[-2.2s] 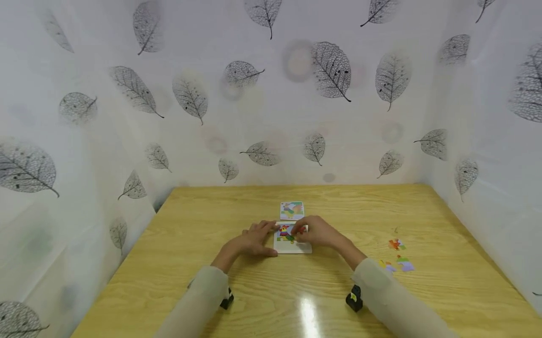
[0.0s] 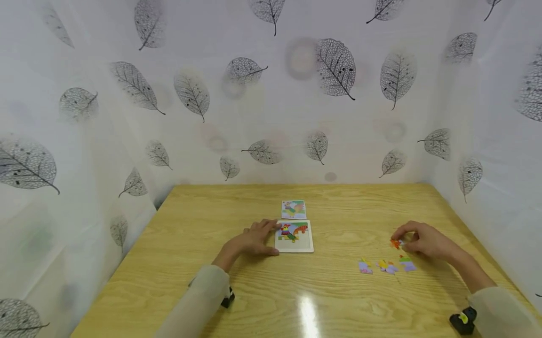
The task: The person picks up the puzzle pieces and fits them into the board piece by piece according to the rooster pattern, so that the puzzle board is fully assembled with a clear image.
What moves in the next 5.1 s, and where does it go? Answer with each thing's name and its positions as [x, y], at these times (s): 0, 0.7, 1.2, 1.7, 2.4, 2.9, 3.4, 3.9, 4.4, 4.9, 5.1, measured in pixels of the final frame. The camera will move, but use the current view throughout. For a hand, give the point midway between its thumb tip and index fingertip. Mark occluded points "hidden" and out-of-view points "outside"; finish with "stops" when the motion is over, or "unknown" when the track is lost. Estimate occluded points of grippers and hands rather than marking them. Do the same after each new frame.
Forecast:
orange-red puzzle piece: [396, 244] [392, 244] [365, 238] [342, 236] [317, 234] [303, 234] stops
right hand: [397, 244] [391, 244] [366, 240] [343, 236] [318, 234] [306, 237] [304, 236] [303, 237] [309, 236] [334, 241] [346, 246]

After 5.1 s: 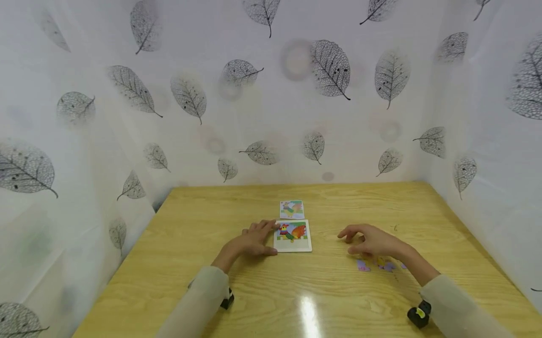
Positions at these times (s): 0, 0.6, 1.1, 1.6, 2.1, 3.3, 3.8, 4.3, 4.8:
lavender and pink puzzle piece: [363, 266] [363, 266] [361, 265] [345, 258] [312, 244] [280, 244] stops
right hand: [343, 244] [361, 262] [361, 266] [344, 259] [312, 243] [280, 245] [280, 245] [281, 246] [295, 240]

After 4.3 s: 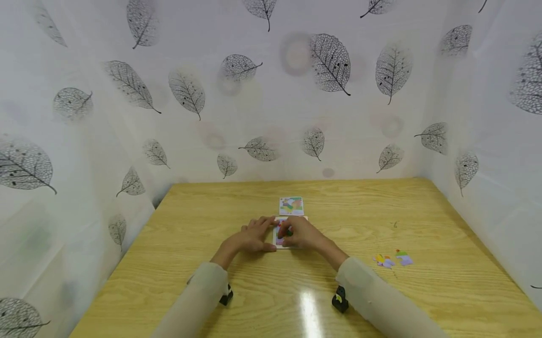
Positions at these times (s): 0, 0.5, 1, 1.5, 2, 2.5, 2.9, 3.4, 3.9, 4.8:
yellow and lavender puzzle piece: [385, 261] [385, 261] [385, 261] [385, 261] [382, 260] [379, 259] [372, 258] [346, 247] [319, 239] [292, 240]
right hand: [280, 243] [294, 237] [333, 234] [361, 241] [381, 261] [378, 260] [370, 259] [344, 248] [318, 239] [294, 241]

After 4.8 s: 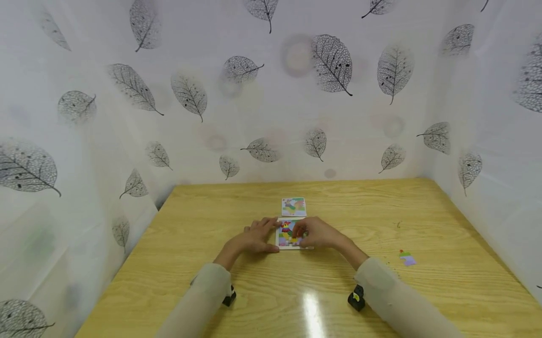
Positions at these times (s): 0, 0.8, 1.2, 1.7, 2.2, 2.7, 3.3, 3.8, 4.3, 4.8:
green and lavender puzzle piece: [407, 258] [407, 258] [407, 258] [407, 258] [407, 258] [407, 258] [407, 258] [408, 258] [393, 252] [367, 245]
right hand: [297, 242] [294, 242] [294, 242] [301, 240] [338, 237] [380, 244] [408, 254] [406, 256] [393, 252] [366, 245]

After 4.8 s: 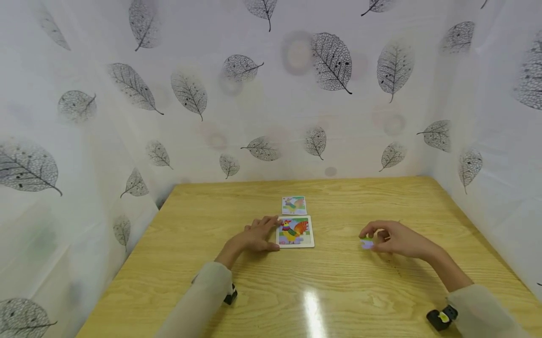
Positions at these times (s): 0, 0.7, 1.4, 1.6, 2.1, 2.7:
green and lavender puzzle piece: [367, 243] [335, 235] [306, 238] stops
right hand: [366, 243] [331, 236] [307, 240] [306, 241] [305, 242] [306, 237]

